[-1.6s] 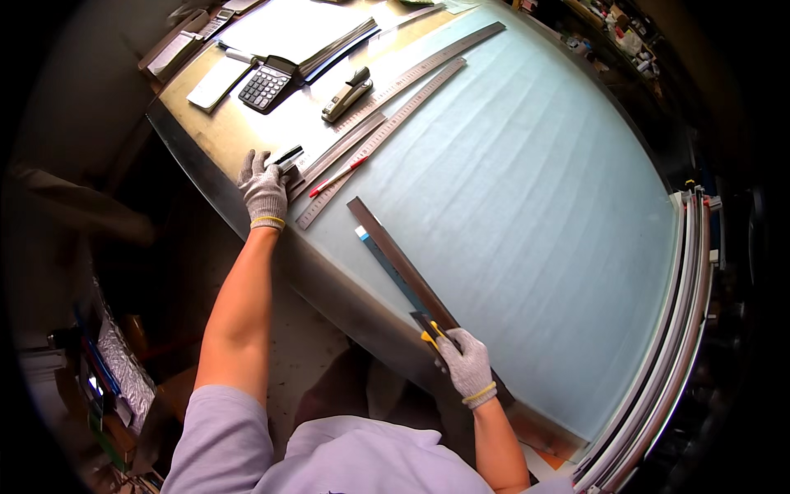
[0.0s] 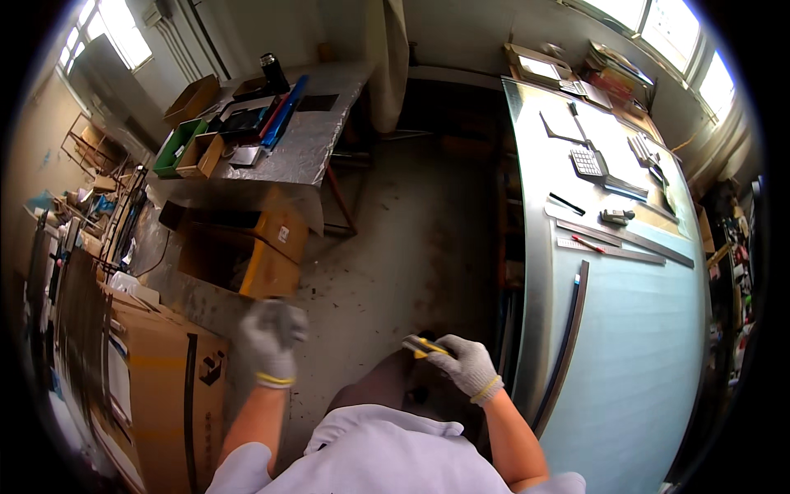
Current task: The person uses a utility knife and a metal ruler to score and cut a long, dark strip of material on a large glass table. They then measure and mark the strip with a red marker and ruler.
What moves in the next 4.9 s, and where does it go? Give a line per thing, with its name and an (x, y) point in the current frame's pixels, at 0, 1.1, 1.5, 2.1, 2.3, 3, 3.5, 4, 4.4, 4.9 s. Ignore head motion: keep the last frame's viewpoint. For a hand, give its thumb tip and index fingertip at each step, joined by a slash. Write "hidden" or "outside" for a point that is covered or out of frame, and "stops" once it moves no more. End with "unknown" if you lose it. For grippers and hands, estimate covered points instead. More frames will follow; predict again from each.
yellow and black utility knife: (426, 347) (547, 393) (556, 436) (558, 441) (561, 438) (564, 431) (579, 422) (602, 339) (587, 287) (581, 294)
small dark metal block: (285, 321) (550, 255) stops
left hand: (257, 304)/(283, 313) (537, 258)/(539, 248) (542, 327)/(558, 291) (548, 331)/(560, 285) (542, 341)/(557, 294) (539, 370)/(559, 316) (542, 400)/(573, 341) (543, 396)/(571, 338) (538, 384)/(563, 326) (540, 382)/(563, 327)
right hand: (425, 357)/(435, 353) (537, 404)/(547, 394) (547, 441)/(554, 434) (549, 453)/(557, 441) (553, 448)/(560, 436) (556, 443)/(562, 429) (566, 436)/(580, 415) (593, 350)/(609, 333) (582, 298)/(591, 282) (578, 306)/(585, 287)

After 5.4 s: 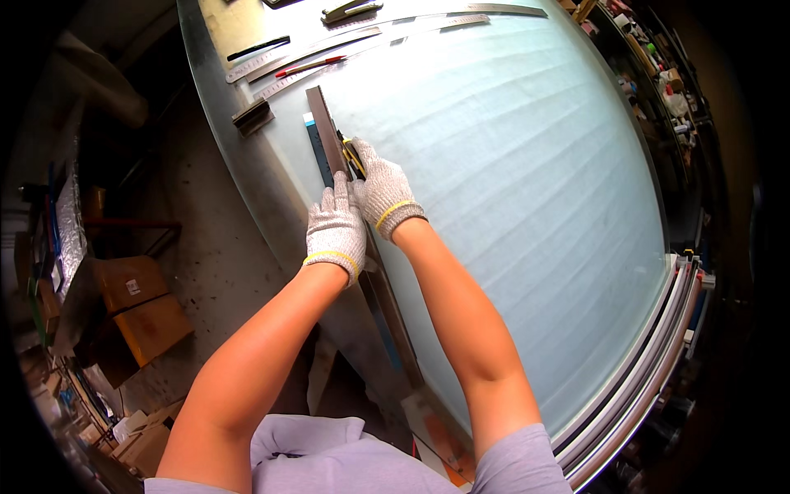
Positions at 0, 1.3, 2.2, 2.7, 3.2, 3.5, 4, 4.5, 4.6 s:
yellow and black utility knife: (352, 157) (419, 358) (392, 138) (344, 131) (369, 209) (395, 289) (423, 372) (432, 394) (447, 390)
left hand: (357, 233)/(347, 186) (361, 266)/(341, 179) (369, 269)/(346, 181) (366, 265)/(349, 180) (359, 253)/(343, 178) (363, 267)/(343, 180) stops
right hand: (356, 178)/(358, 143) (427, 388)/(427, 352) (400, 164)/(399, 129) (352, 150)/(350, 121) (377, 233)/(375, 195) (402, 316)/(404, 273) (428, 398)/(430, 364) (437, 416)/(438, 386) (451, 405)/(453, 375)

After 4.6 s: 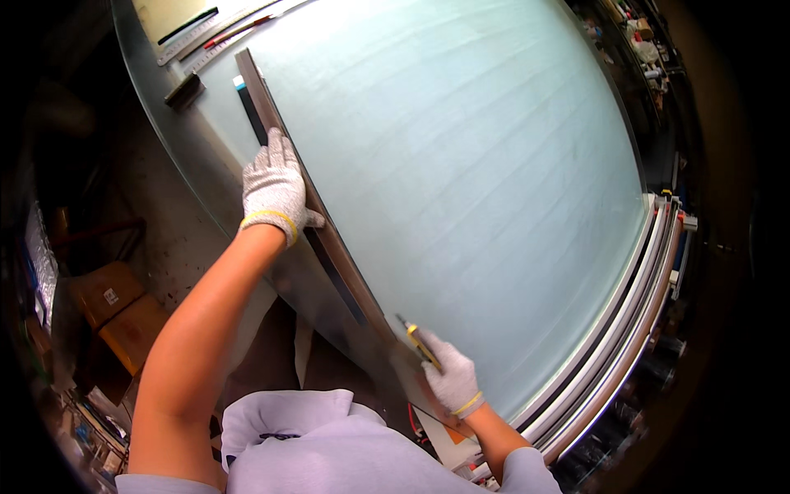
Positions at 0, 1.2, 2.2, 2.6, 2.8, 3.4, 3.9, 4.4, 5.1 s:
yellow and black utility knife: (421, 345) (296, 140) (399, 338) (418, 348) (370, 135) (269, 76) (299, 143) (365, 273) (406, 348)
left hand: (314, 226)/(280, 137) (294, 180)/(281, 138) (310, 224)/(278, 136) (313, 225)/(280, 137) (316, 227)/(279, 140) (317, 222)/(284, 140) (301, 198)/(279, 137) (315, 226)/(279, 138) (314, 227)/(279, 138)
right hand: (429, 360)/(424, 328) (309, 162)/(302, 126) (405, 361)/(404, 327) (427, 362)/(425, 330) (381, 163)/(377, 121) (276, 91)/(275, 67) (306, 165)/(305, 131) (377, 303)/(371, 262) (415, 372)/(411, 341)

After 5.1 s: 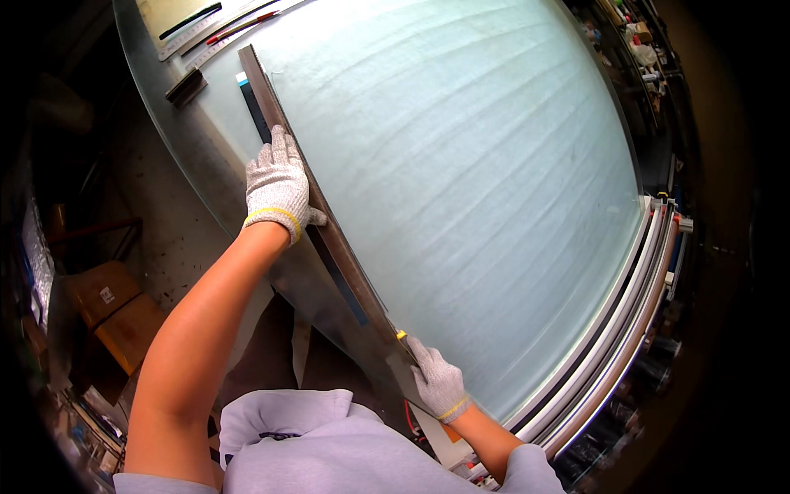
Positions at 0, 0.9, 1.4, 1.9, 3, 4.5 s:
yellow and black utility knife: (407, 347) (272, 61) (296, 122) (344, 229) (409, 352) (311, 158)
left hand: (316, 225)/(283, 136) (321, 225)/(289, 138) (306, 185)/(289, 135) (316, 224)/(284, 137) (317, 226)/(284, 137) (301, 183)/(285, 135)
right hand: (416, 370)/(412, 340) (285, 72)/(278, 60) (301, 142)/(302, 109) (354, 255)/(350, 210) (418, 374)/(416, 344) (319, 181)/(317, 142)

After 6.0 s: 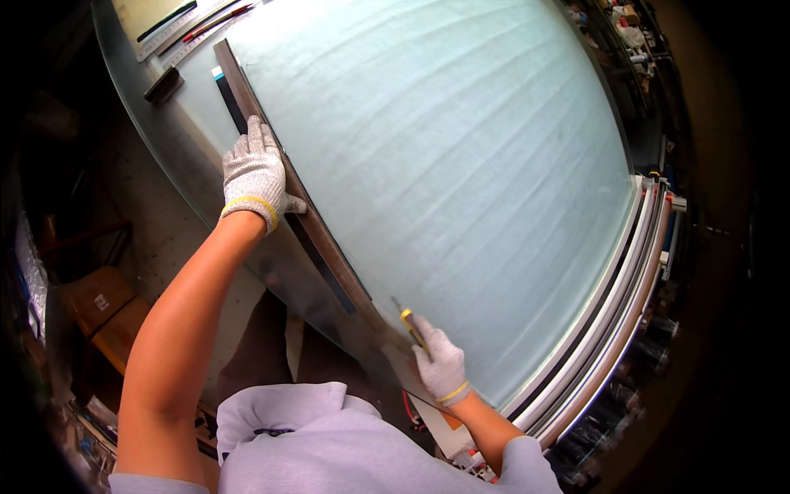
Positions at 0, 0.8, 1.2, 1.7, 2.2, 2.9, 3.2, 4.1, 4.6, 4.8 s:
yellow and black utility knife: (413, 329) (335, 201) (376, 176) (314, 136) (270, 58) (262, 98) (281, 128) (376, 301) (400, 337) (414, 287)
right hand: (419, 346)/(420, 313) (342, 223)/(339, 182) (373, 201)/(378, 163) (325, 153)/(323, 119) (284, 75)/(279, 48) (265, 119)/(267, 85) (287, 149)/(285, 115) (386, 327)/(380, 292) (408, 356)/(402, 325) (413, 299)/(409, 262)

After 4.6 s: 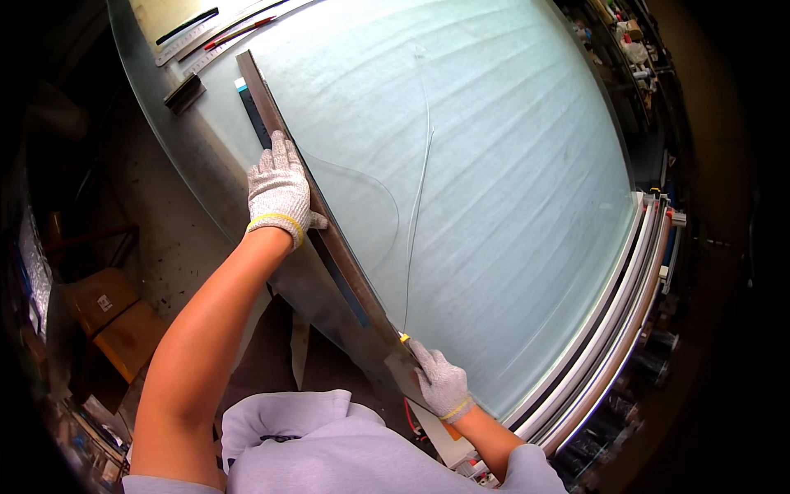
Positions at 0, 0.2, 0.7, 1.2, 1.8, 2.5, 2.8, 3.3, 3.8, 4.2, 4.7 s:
yellow and black utility knife: (411, 350) (427, 302) (271, 66) (282, 107) (333, 212) (451, 269) (384, 270) (381, 290) (384, 294) (383, 298) (393, 318)
right hand: (418, 367)/(414, 338) (426, 314)/(424, 278) (282, 81)/(275, 60) (289, 128)/(287, 95) (343, 236)/(338, 191) (448, 288)/(459, 253) (394, 292)/(393, 253) (388, 312)/(386, 276) (390, 316)/(390, 280) (390, 319)/(389, 283) (402, 340)/(399, 307)

